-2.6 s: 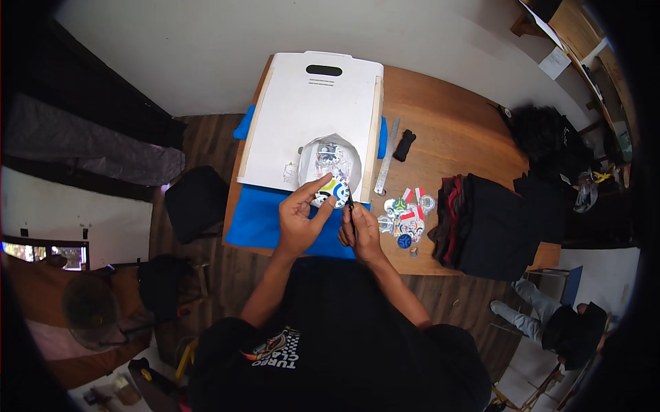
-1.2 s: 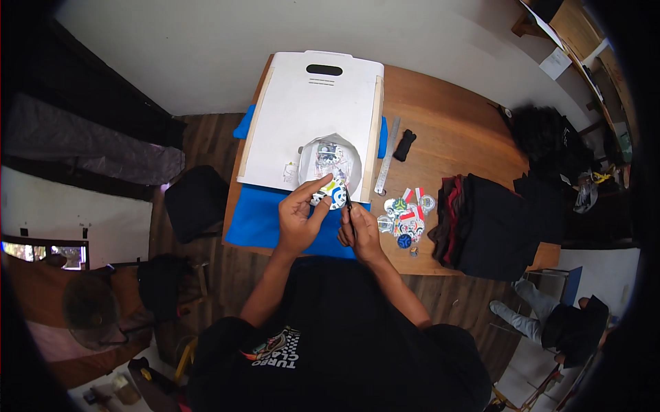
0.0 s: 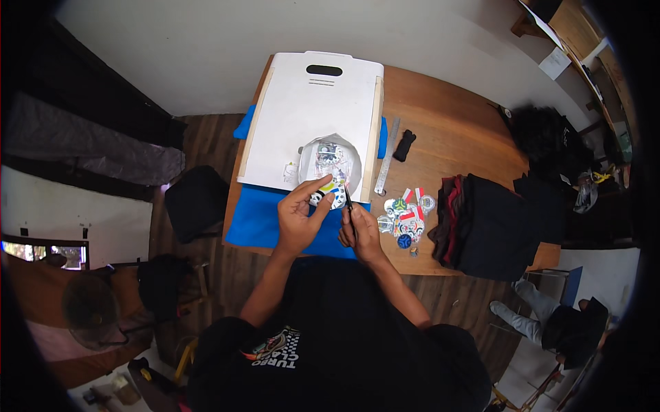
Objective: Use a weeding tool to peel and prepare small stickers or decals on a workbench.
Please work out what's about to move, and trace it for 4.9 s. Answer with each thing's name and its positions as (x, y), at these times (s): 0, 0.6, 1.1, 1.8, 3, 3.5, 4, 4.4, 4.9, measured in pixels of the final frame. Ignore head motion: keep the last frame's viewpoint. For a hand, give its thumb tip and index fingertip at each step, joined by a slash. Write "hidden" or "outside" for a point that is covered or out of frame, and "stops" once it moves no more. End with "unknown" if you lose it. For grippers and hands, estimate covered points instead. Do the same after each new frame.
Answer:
black thread snips: hidden (350, 207) (349, 208) hidden hidden (355, 185) (365, 180) (356, 181) (353, 178)
left hand: (328, 196)/(325, 172) (328, 195)/(323, 171) (328, 196)/(323, 172) (328, 196)/(323, 172) (328, 196)/(323, 173) (323, 185)/(316, 165) (321, 186)/(314, 166) (320, 186)/(312, 165) (320, 184)/(313, 158)

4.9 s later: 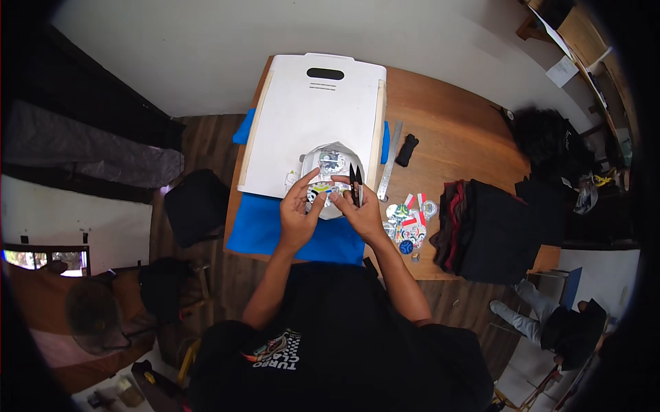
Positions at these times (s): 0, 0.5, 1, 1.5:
right hand: (329, 191)/(328, 178) (332, 186)/(333, 187) (330, 191)/(328, 185) (340, 182)/(342, 187)

